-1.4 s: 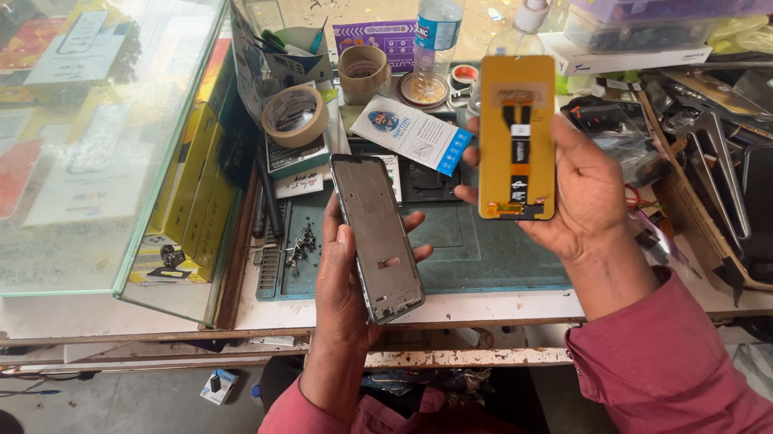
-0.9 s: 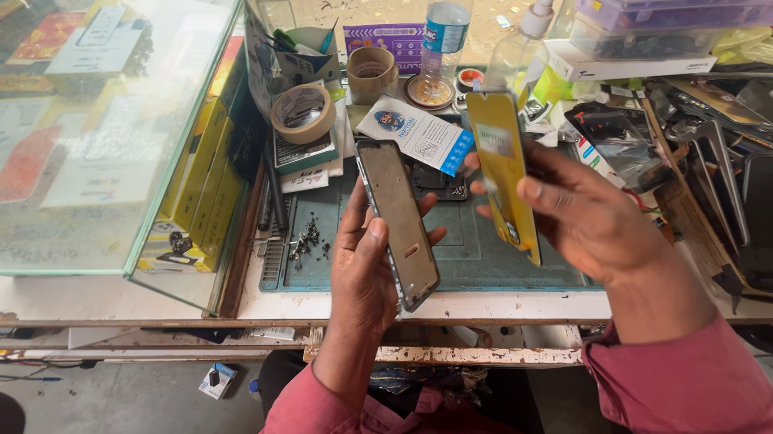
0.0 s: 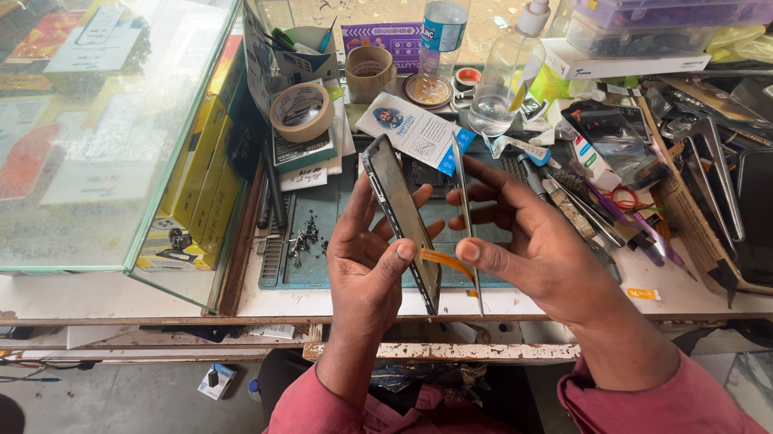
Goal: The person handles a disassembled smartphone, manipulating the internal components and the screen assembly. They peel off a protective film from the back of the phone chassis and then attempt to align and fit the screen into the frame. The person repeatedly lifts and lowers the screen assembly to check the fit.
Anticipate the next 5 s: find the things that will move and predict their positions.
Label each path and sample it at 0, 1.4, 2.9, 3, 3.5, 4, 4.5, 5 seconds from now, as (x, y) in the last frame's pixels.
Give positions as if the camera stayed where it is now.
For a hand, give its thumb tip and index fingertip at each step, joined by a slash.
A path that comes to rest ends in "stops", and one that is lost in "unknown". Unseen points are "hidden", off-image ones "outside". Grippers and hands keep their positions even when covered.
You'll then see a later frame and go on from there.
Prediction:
phone chassis with circuit boards: (401, 221) (425, 229) (431, 240) (430, 240) (435, 238) (433, 242) (429, 243) (422, 243)
yellow-backed phone screen assembly: (467, 225) (451, 227) (447, 237) (447, 237) (452, 235) (446, 239) (440, 238) (431, 240)
left hand: (410, 247)/(371, 171) (434, 260)/(397, 179) (442, 245)/(402, 153) (446, 241)/(426, 165) (451, 247)/(434, 176) (450, 245)/(433, 179) (451, 249)/(433, 179) (445, 244)/(425, 173)
right hand: (468, 250)/(463, 166) (445, 275)/(450, 171) (447, 277)/(446, 188) (448, 278)/(445, 190) (458, 267)/(449, 189) (449, 278)/(441, 198) (449, 272)/(442, 198) (437, 267)/(430, 199)

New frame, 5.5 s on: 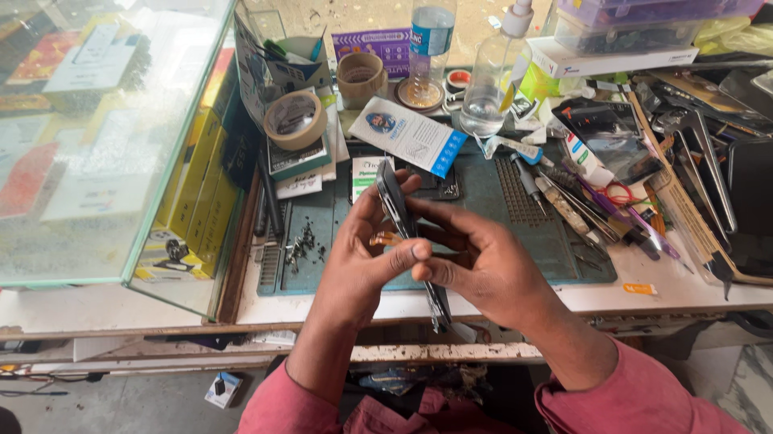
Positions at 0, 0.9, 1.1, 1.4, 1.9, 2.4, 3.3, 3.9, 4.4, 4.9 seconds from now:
phone chassis with circuit boards: (409, 246) (372, 230) (377, 230) (378, 232) (384, 236) (388, 245) (413, 246) (455, 244) (459, 252) (447, 256)
yellow-backed phone screen assembly: (414, 242) (377, 222) (382, 222) (382, 225) (388, 227) (393, 237) (421, 244) (465, 242) (462, 258) (450, 260)
left hand: (428, 248)/(404, 175) (365, 203)/(357, 168) (362, 200)/(362, 172) (364, 204)/(364, 176) (378, 212)/(361, 179) (401, 233)/(348, 165) (451, 293)/(398, 155) (430, 222)/(414, 147) (400, 187)/(408, 202) (409, 184)/(423, 192)
right hand: (422, 269)/(412, 204) (458, 282)/(445, 243) (455, 276)/(446, 242) (455, 270)/(443, 245) (461, 275)/(440, 243) (463, 301)/(442, 266) (454, 324)/(451, 255) (487, 305)/(467, 246) (528, 280)/(454, 255) (512, 269)/(442, 260)

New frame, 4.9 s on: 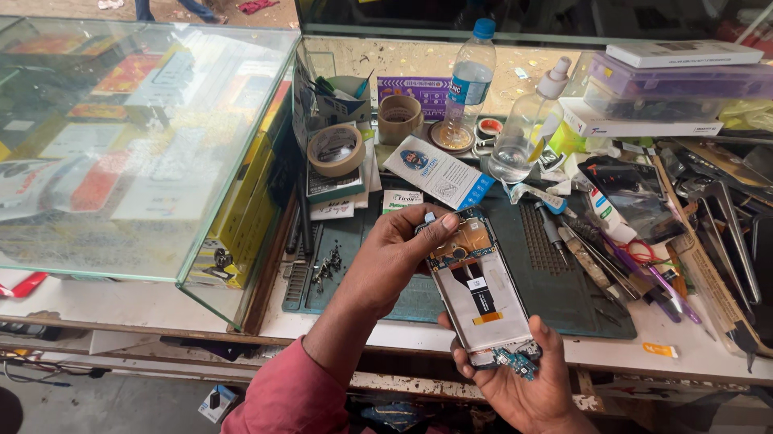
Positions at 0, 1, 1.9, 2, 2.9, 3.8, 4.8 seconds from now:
phone chassis with circuit boards: (478, 293) (470, 291) (463, 270) (462, 269) (457, 258) stops
yellow-backed phone screen assembly: (481, 298) (470, 292) (465, 273) (464, 272) (464, 260) stops
left hand: (451, 221)/(461, 229) (450, 228)/(452, 224) (432, 217)/(436, 221) (431, 216)/(434, 219) (424, 211)/(428, 219) (419, 213)/(423, 219) (411, 219)/(418, 219)
right hand: (542, 313)/(469, 296) (547, 303)/(466, 303) (537, 326)/(508, 313) (532, 322)/(505, 312) (529, 300)/(537, 286) (525, 309)/(537, 285) (518, 293)/(535, 266)

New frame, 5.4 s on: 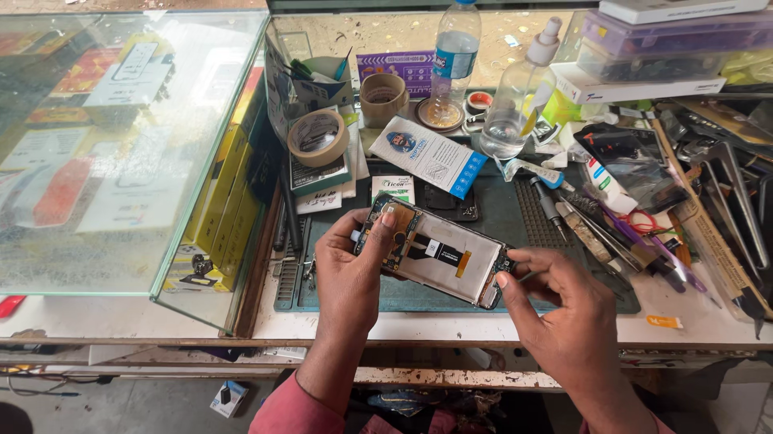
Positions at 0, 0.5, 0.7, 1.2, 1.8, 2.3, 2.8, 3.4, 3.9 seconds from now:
phone chassis with circuit boards: (435, 252) (436, 252) (435, 252) (437, 252) (444, 254) (434, 257) (439, 260) (437, 263) (459, 275)
yellow-backed phone screen assembly: (443, 253) (446, 253) (446, 252) (443, 253) (447, 253) (443, 257) (447, 261) (445, 263) (463, 271)
left hand: (391, 219)/(397, 218) (388, 221)/(391, 220) (387, 225)/(392, 223) (378, 225)/(379, 217) (388, 225)/(395, 226) (384, 231)/(387, 231) (390, 237)/(395, 237) (388, 237)/(393, 235) (400, 266)/(405, 251)
right hand: (502, 278)/(517, 254) (507, 276)/(522, 250) (506, 273)/(522, 249) (512, 267)/(509, 246) (520, 268)/(510, 245) (510, 268)/(503, 248) (509, 267)/(507, 252) (508, 268)/(504, 251) (533, 294)/(544, 271)

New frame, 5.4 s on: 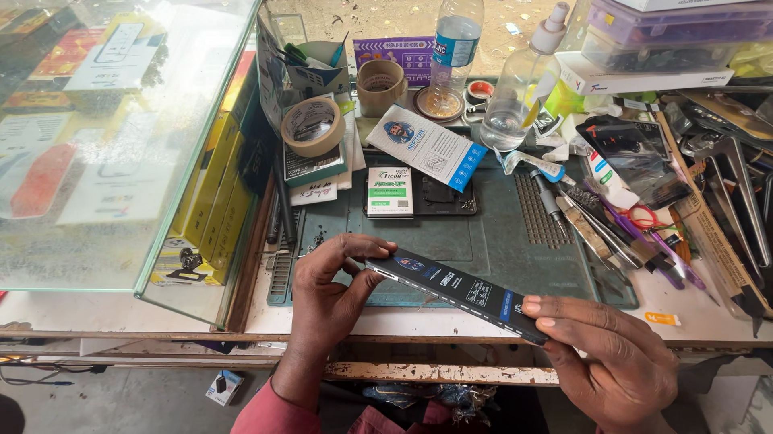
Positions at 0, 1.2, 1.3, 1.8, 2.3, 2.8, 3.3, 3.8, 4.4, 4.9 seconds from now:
phone chassis with circuit boards: (449, 305) (446, 299) (447, 296) (468, 246) (468, 283) (485, 277) (471, 274) (475, 275) (476, 274) (481, 277)
yellow-backed phone screen assembly: (454, 292) (459, 286) (459, 285) (478, 250) (473, 287) (490, 283) (494, 273) (512, 253) stops
left hand: (390, 268)/(384, 252) (384, 269)/(377, 250) (389, 266)/(380, 249) (423, 204)/(418, 193) (451, 216)/(454, 200) (473, 221)/(424, 177) (514, 275)/(447, 186) (521, 277)/(460, 188) (518, 273)/(454, 188) (520, 272)/(455, 193)
right hand: (541, 326)/(550, 313) (537, 327)/(549, 319) (539, 331)/(551, 316) (556, 280)/(547, 259) (565, 309)/(466, 292) (540, 321)/(484, 278) (489, 327)/(478, 271) (495, 325)/(491, 267) (496, 327)/(486, 270) (506, 338)/(494, 273)

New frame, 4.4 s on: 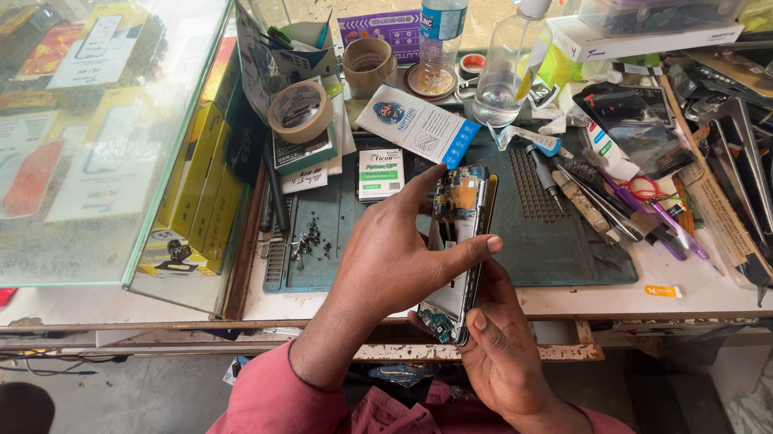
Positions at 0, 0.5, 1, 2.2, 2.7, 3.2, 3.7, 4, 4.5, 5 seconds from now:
phone chassis with circuit boards: (457, 256) (462, 258) (467, 258) (380, 303) (378, 308) (383, 316) (387, 286) (411, 249) (417, 242) (417, 238)
yellow-backed phone screen assembly: (484, 235) (489, 236) (494, 236) (427, 110) (416, 124) (403, 121) (406, 129) stops
left hand: (495, 253)/(431, 168) (496, 252)/(431, 173) (497, 255)/(430, 169) (421, 284)/(372, 225) (413, 291)/(372, 233) (422, 298)/(384, 239) (425, 270)/(377, 211) (446, 233)/(382, 169) (450, 227)/(373, 165) (449, 226)/(364, 165)
right hand: (477, 308)/(471, 251) (489, 319)/(480, 254) (486, 310)/(480, 256) (465, 89)/(427, 102) (433, 131)/(442, 102) (414, 160)/(436, 100) (442, 172)/(464, 136) (452, 330)/(448, 296) (422, 330)/(444, 266) (432, 316)/(439, 271)

